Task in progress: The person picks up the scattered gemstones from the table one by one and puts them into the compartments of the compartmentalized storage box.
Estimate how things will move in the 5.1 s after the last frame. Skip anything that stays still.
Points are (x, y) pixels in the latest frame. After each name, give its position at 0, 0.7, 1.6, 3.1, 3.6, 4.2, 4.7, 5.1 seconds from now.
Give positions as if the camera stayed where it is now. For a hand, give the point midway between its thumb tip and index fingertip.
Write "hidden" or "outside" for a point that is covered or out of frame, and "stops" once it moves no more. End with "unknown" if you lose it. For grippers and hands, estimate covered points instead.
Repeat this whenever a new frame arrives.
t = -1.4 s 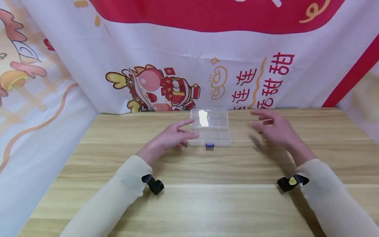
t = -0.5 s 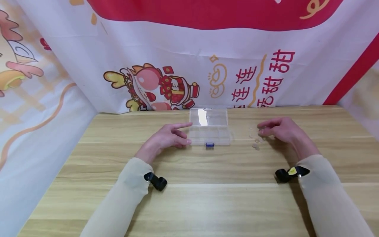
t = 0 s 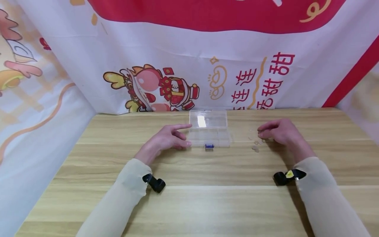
small dark gemstone: (259, 132) (257, 131) (246, 125) (231, 127) (227, 129) (225, 130) stops
right hand: (255, 132) (254, 130) (244, 124) (229, 126) (225, 129) (223, 130) stops

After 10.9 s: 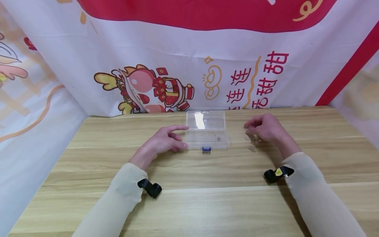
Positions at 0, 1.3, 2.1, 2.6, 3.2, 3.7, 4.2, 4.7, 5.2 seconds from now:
tiny clear gemstone: (245, 128) (240, 127) (231, 123) (223, 126) (218, 129) (213, 131) stops
right hand: (243, 128) (238, 126) (230, 122) (222, 126) (217, 130) (211, 132) stops

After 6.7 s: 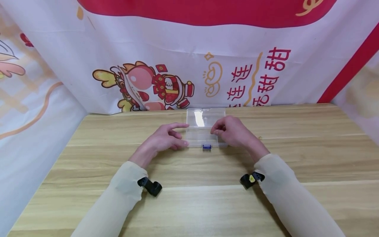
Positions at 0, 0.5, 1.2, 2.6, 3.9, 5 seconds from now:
small white gemstone: hidden hidden hidden (246, 135) (237, 123) (221, 124)
right hand: (210, 133) (210, 133) (214, 127) (242, 133) (233, 123) (219, 125)

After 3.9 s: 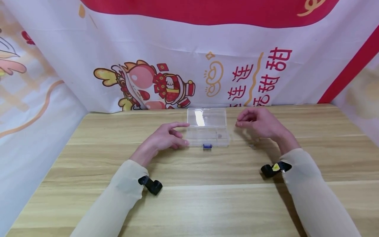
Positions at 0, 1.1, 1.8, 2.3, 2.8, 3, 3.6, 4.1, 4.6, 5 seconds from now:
small white gemstone: (237, 123) (222, 123) (217, 124) (214, 125) (211, 127) (211, 128) (208, 129) stops
right hand: (234, 122) (220, 125) (214, 125) (211, 126) (208, 128) (208, 128) (206, 130) (205, 131) stops

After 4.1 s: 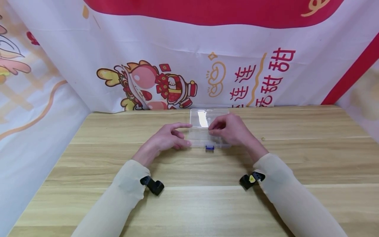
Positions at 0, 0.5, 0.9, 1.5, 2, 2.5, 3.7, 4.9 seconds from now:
small amber gemstone: (263, 139) (263, 139) (263, 139) (263, 139) (263, 139) (263, 139) (263, 138) (243, 120)
right hand: (207, 131) (206, 133) (206, 133) (206, 134) (218, 125) (236, 122) (258, 138) (240, 120)

